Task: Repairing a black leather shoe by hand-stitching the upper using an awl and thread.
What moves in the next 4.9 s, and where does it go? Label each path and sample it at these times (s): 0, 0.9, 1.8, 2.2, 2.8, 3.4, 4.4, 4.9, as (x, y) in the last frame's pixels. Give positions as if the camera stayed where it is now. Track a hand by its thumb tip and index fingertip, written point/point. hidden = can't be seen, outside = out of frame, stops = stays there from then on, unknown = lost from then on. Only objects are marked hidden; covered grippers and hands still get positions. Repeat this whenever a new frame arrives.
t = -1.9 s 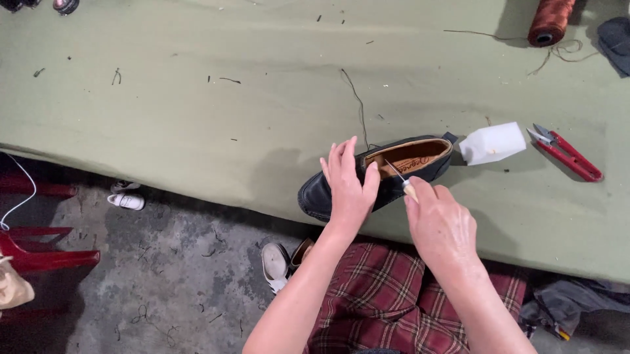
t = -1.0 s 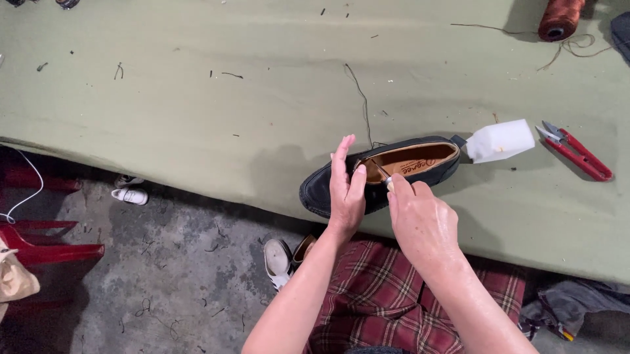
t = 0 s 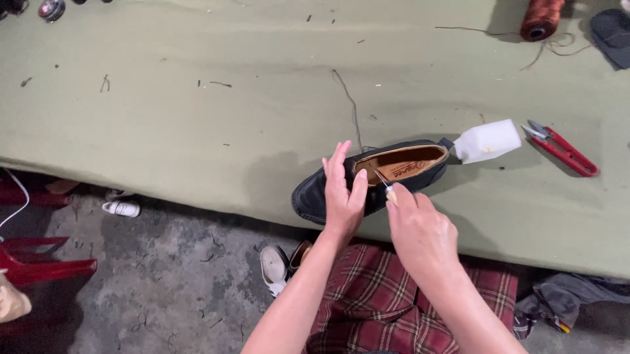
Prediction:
black leather shoe: (372, 182) (373, 161) (388, 148) (388, 147) (387, 144) (387, 144) (386, 148) (393, 145)
wooden-handled awl: (390, 191) (528, 203) (535, 160) (504, 155) (520, 152) (513, 150) (523, 149) (525, 145)
white wax block: (487, 142) (487, 142) (487, 142) (497, 143) (500, 139) (500, 139) (491, 147) (506, 138)
left hand: (364, 174)/(350, 143) (372, 192)/(387, 141) (370, 176)/(386, 124) (385, 183)/(377, 130) (216, 282)/(210, 268) (371, 217)/(385, 182) (417, 165)/(422, 132) (403, 158)/(402, 126)
right hand: (391, 205)/(396, 187) (525, 212)/(521, 205) (500, 163)/(533, 148) (477, 162)/(502, 151) (487, 155)/(516, 144) (480, 156)/(523, 130) (503, 146)/(516, 140) (500, 153)/(529, 128)

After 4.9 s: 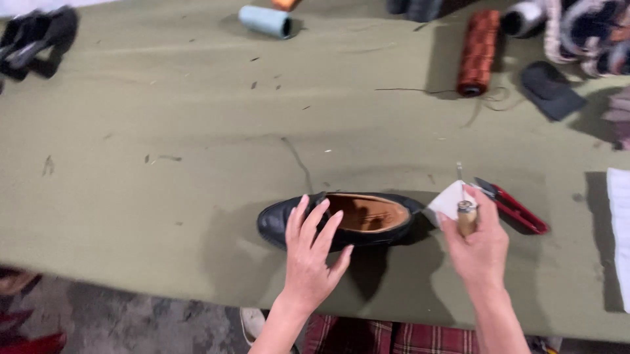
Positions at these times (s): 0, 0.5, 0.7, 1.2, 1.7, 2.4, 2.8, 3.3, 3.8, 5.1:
black leather shoe: (341, 220) (338, 224) (338, 224) (338, 224) (338, 224) (338, 223) (339, 229) (339, 246) (343, 254) (346, 264)
wooden-handled awl: (467, 208) (472, 209) (469, 209) (486, 206) (488, 209) (466, 236) (413, 284) (388, 291) (433, 321) (355, 204)
white wax block: (448, 203) (444, 204) (443, 205) (461, 194) (451, 199) (434, 215) stops
left hand: (348, 242)/(340, 215) (298, 246)/(264, 222) (209, 271)/(165, 265) outside outside/(325, 351) (345, 250)/(318, 193) (342, 256)/(322, 221) (340, 272)/(332, 253) (334, 270)/(338, 272) (347, 292)/(352, 284)
right hand: (445, 217)/(467, 191) (449, 217)/(473, 187) (446, 218)/(471, 188) (465, 197)/(469, 217) (462, 208)/(485, 183) (439, 231)/(460, 202) (404, 295)/(411, 264) (393, 308)/(387, 280) (434, 340)/(424, 301) (344, 225)/(372, 226)

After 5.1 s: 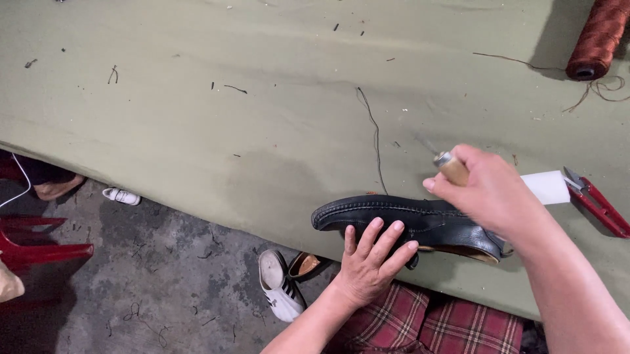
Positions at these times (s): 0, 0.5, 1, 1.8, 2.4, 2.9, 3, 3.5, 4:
black leather shoe: (408, 224) (408, 224) (405, 219) (410, 214) (413, 208) (410, 200) (407, 197) (402, 186) (403, 185)
wooden-handled awl: (445, 161) (432, 165) (442, 153) (467, 143) (533, 114) outside (619, 159) (501, 241) (437, 205)
black stitching thread: (377, 133) (377, 136) (377, 148) (391, 149) (451, 161) (486, 170) (493, 174) (405, 144) (410, 140)
left hand: (404, 251)/(415, 243) (406, 251)/(415, 243) (408, 262)/(412, 236) (399, 193)/(407, 180) (422, 183)/(423, 185) (411, 174)/(418, 177) (412, 168)/(416, 168) (399, 143)/(398, 159) (408, 165)/(402, 142)
right hand: (427, 181)/(459, 188) (418, 197)/(443, 189) (419, 187)/(433, 174) (433, 177)/(449, 161) (479, 150)/(502, 134) (585, 139)/(598, 139) (580, 165)/(575, 159) (506, 269)/(499, 227) (437, 225)/(447, 201)

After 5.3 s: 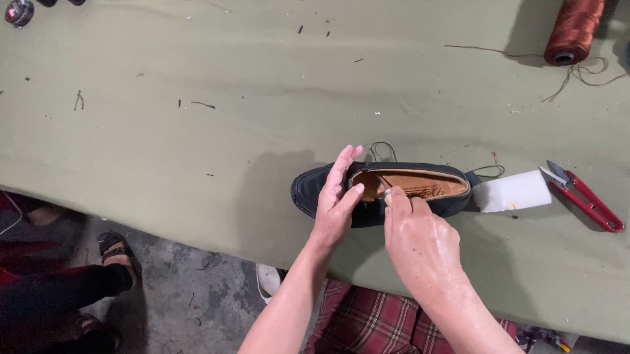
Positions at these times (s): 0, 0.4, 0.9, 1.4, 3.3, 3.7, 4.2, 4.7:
black leather shoe: (384, 194) (382, 192) (383, 191) (379, 191) (389, 194) (386, 197) (399, 240) (394, 245)
wooden-handled awl: (390, 194) (388, 197) (383, 190) (386, 199) (487, 224) (453, 213) (469, 273) (392, 219)
black stitching thread: (383, 145) (383, 145) (383, 145) (383, 145) (383, 145) (383, 145) (383, 145) (448, 184)
left hand: (364, 189)/(350, 147) (361, 188)/(352, 147) (364, 191)/(352, 149) (371, 175)/(365, 146) (379, 209)/(376, 192) (384, 194)/(372, 169) (402, 278)/(404, 266) (408, 286)/(404, 271)
right hand: (392, 210)/(399, 192) (386, 210)/(397, 194) (391, 214)/(392, 192) (386, 221)/(394, 199) (495, 249)/(490, 216) (444, 231)/(457, 212) (460, 290)/(455, 282) (387, 229)/(404, 228)

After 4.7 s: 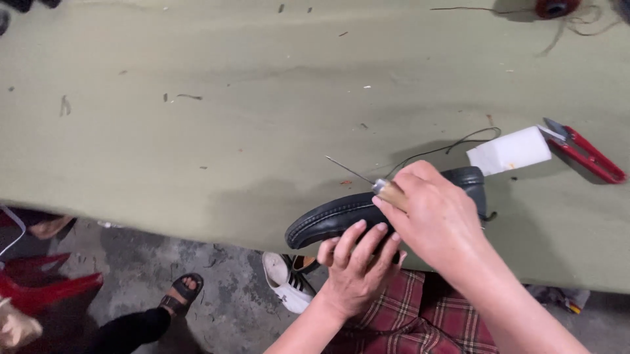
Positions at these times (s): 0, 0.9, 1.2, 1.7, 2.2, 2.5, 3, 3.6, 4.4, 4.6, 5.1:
black leather shoe: (386, 213) (381, 220) (383, 202) (375, 183) (357, 170) (369, 188) stops
wooden-handled awl: (383, 189) (415, 159) (511, 125) (437, 219) (389, 174) (389, 206) (393, 202) (386, 199) (381, 193) stops
black stitching thread: (438, 149) (383, 171) (380, 160) (360, 162) (330, 144) (355, 144) (355, 140) (354, 142) (357, 132) stops
left hand: (403, 252)/(398, 237) (388, 192)/(389, 195) (375, 185)/(379, 186) (348, 170)/(354, 167) (317, 145)/(323, 138) (335, 144)/(342, 140) (335, 141)/(342, 138) (335, 144)/(341, 140) (349, 172)/(337, 143) (366, 184)/(343, 155) (369, 191)/(355, 174)
right hand: (379, 199)/(396, 197) (382, 186)/(388, 160) (462, 152)/(480, 117) (435, 235)/(438, 207) (395, 185)/(403, 178) (391, 215)/(402, 201) (391, 214)/(406, 203) (384, 211)/(399, 200) (380, 205)/(393, 205) (380, 199)/(393, 202) (381, 197)/(392, 193)

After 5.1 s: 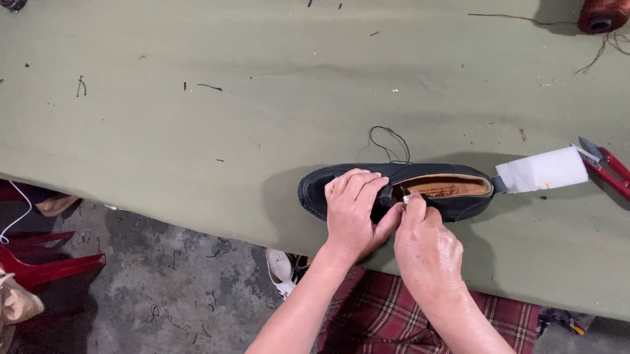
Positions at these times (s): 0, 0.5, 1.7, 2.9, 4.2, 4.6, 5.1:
black leather shoe: (398, 194) (398, 196) (383, 187) (407, 239) stops
wooden-handled awl: (407, 200) (417, 218) (394, 191) (431, 272) (425, 270) (424, 269) (420, 273)
black stitching thread: (390, 134) (390, 134) (390, 134) (390, 134) (386, 186) (365, 181) (366, 183)
left hand: (399, 199)/(386, 180) (404, 210)/(376, 181) (386, 201)/(365, 172) (385, 215)/(419, 215) (390, 230)/(392, 236) stops
right hand: (406, 205)/(418, 201) (416, 219)/(423, 207) (400, 200)/(403, 184) (421, 278)/(437, 274) (419, 276)/(429, 272) (420, 276)/(429, 272) (418, 283)/(410, 276)

